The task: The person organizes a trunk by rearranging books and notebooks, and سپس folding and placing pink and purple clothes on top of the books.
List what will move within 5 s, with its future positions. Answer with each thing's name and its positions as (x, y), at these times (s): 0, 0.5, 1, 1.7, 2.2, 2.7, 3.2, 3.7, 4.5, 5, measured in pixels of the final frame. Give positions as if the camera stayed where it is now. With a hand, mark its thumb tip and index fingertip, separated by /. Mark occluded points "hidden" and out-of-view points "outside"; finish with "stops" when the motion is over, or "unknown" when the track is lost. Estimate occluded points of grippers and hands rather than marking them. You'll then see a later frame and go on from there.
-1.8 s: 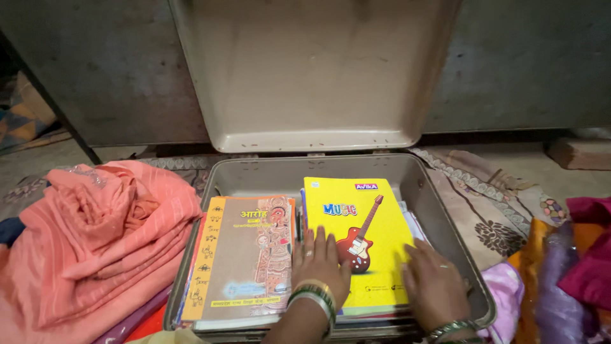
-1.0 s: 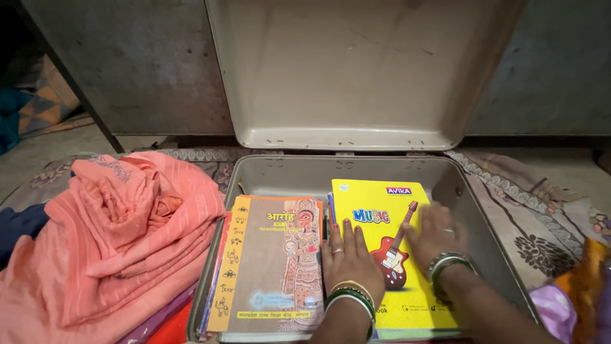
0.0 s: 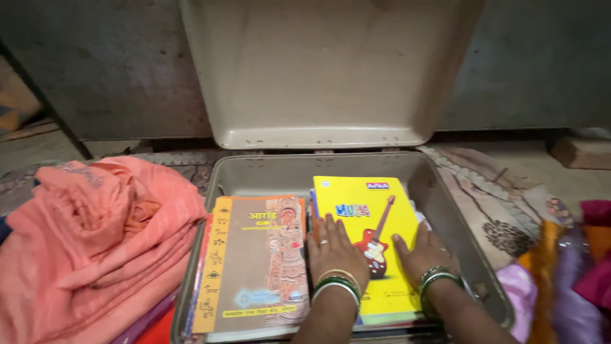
folded red cloth: hidden outside outside outside outside (535, 230) (411, 236) (355, 259) (418, 260) (497, 261)
left hand: (355, 248)/(335, 219) (441, 265)/(430, 238) (602, 280)/(609, 241) (603, 282)/(610, 247) (582, 276)/(584, 231) (481, 180)/(473, 194) (369, 211)/(374, 210) (318, 229)/(309, 224) (384, 226)/(372, 221) (464, 270)/(431, 238)
right hand: (396, 237)/(426, 222) (434, 265)/(443, 241) outside outside outside (579, 219)/(564, 199) (382, 271)/(381, 243) (383, 281)/(399, 250) (441, 263)/(442, 237) (521, 257)/(518, 224)

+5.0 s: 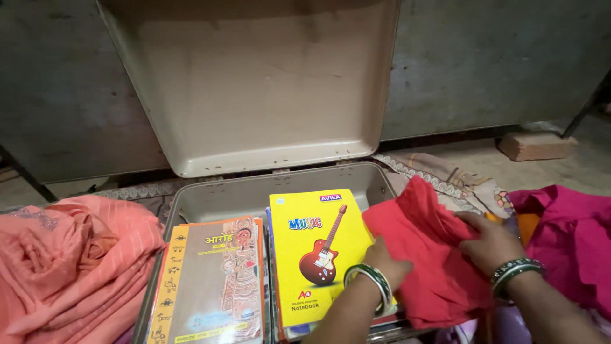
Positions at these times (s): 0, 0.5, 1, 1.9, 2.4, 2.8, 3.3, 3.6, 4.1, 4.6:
folded red cloth: (430, 253) (411, 250) (410, 256) (392, 242) (387, 238) (387, 239) (386, 238) stops
left hand: (411, 266)/(383, 239) (409, 297)/(396, 273) (400, 272)/(388, 235) (397, 266)/(389, 248) (394, 274)/(384, 255) (395, 273)/(387, 265) (393, 266)/(387, 261) (392, 262)/(387, 245) (396, 263)/(389, 249) (397, 274)/(387, 245)
right hand: (463, 246)/(458, 215) (422, 247)/(418, 218) (422, 252)/(418, 228) (396, 279)/(386, 261) (405, 294)/(396, 265) (409, 307)/(391, 278) (404, 303)/(396, 272) (395, 282)/(385, 266) (392, 295)/(378, 271) (397, 301)/(380, 269)

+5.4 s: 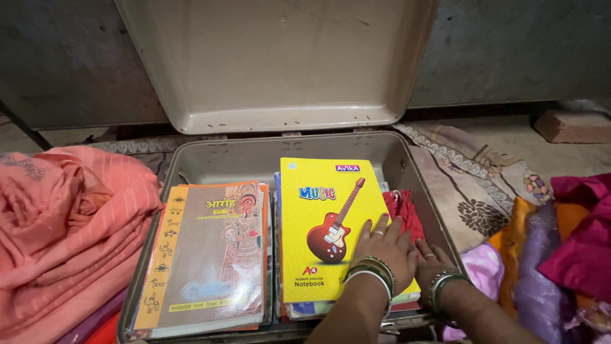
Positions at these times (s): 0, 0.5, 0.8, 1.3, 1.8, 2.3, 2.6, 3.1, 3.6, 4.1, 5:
folded red cloth: (405, 215) (400, 211) (399, 208) (411, 215) (439, 242) stops
magenta garment with white drawstring: (584, 239) (584, 239) (584, 239) (584, 239) (584, 239) (584, 239) (584, 239) outside outside (456, 89) (384, 184)
left hand: (413, 252)/(404, 228) (408, 247)/(400, 222) (407, 248)/(400, 221) (412, 252)/(406, 226) (500, 250)/(501, 218) (549, 281)/(548, 243) (544, 284)/(544, 244) (536, 280)/(531, 240) (507, 260)/(494, 220) (445, 259)/(426, 215) (256, 197)/(241, 190)
right hand: (424, 297)/(409, 255) (416, 280)/(393, 242) (417, 286)/(388, 249) (419, 276)/(408, 251) (502, 258)/(495, 219) outside outside outside outside (525, 0)/outside (506, 66)/(495, 78)

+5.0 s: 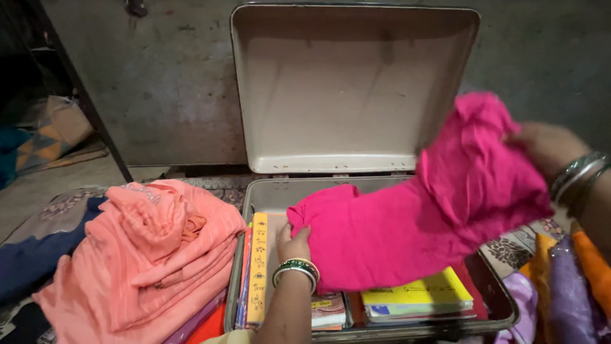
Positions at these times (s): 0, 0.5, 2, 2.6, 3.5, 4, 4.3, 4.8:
magenta garment with white drawstring: (420, 215) (388, 254) (355, 254) (417, 225) (397, 246) (398, 248) (401, 252) (446, 245)
left hand: (307, 225)/(292, 219) (311, 241)/(303, 233) (309, 242)/(299, 237) (379, 226)/(362, 214) (391, 255)/(372, 239) (389, 257)/(382, 238) (392, 256)/(383, 235) (449, 264)/(422, 244)
right hand: (505, 135)/(498, 142) (433, 192)/(432, 186) (382, 243)/(379, 251) (440, 205)/(449, 190) (398, 235)/(392, 219) (388, 250)/(402, 218) (397, 240)/(419, 225) (451, 247)/(467, 217)

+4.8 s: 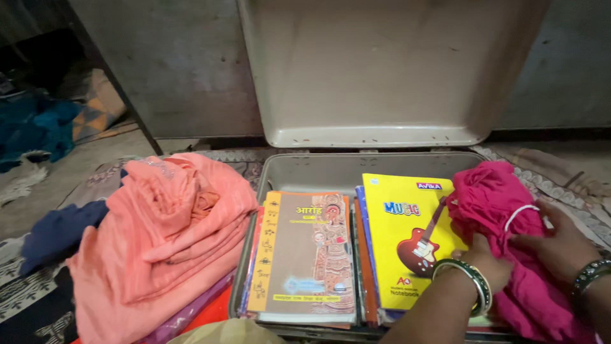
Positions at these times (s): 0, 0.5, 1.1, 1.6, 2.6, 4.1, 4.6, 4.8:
magenta garment with white drawstring: (506, 239) (508, 243) (499, 239) (493, 234) (489, 226) (475, 216) (483, 228) (482, 227)
left hand: (508, 262)/(473, 234) (506, 288)/(497, 255) (498, 284)/(484, 263) (494, 282)/(481, 260) (491, 276)/(484, 252) (486, 271)/(477, 241) stops
right hand: (512, 240)/(537, 203) (516, 257)/(509, 211) (483, 268)/(474, 233) (476, 272)/(472, 236) (490, 261)/(494, 237) (468, 253)/(463, 229) (489, 289)/(475, 246) (501, 308)/(471, 273)

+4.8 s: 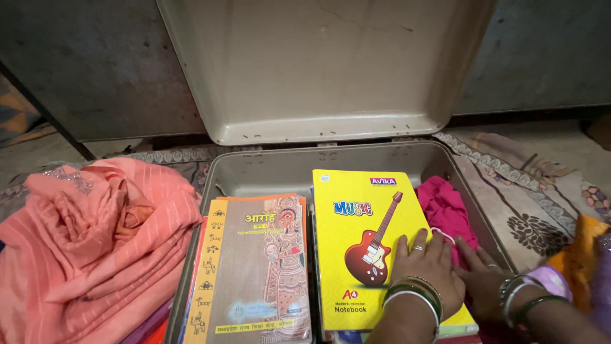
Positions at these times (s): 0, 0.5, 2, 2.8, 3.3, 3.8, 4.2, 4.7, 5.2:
magenta garment with white drawstring: (447, 222) (447, 223) (472, 252) stops
light lilac garment: hidden hidden outside outside outside outside (582, 209) (402, 232) (371, 249)
left hand: (455, 275)/(444, 237) (454, 274)/(444, 239) (607, 322)/(601, 269) outside outside outside/(609, 266) (485, 187)/(466, 176) (349, 200)/(370, 205) (293, 216)/(311, 212)
right hand: (468, 305)/(438, 269) (472, 310)/(445, 264) outside outside outside unknown

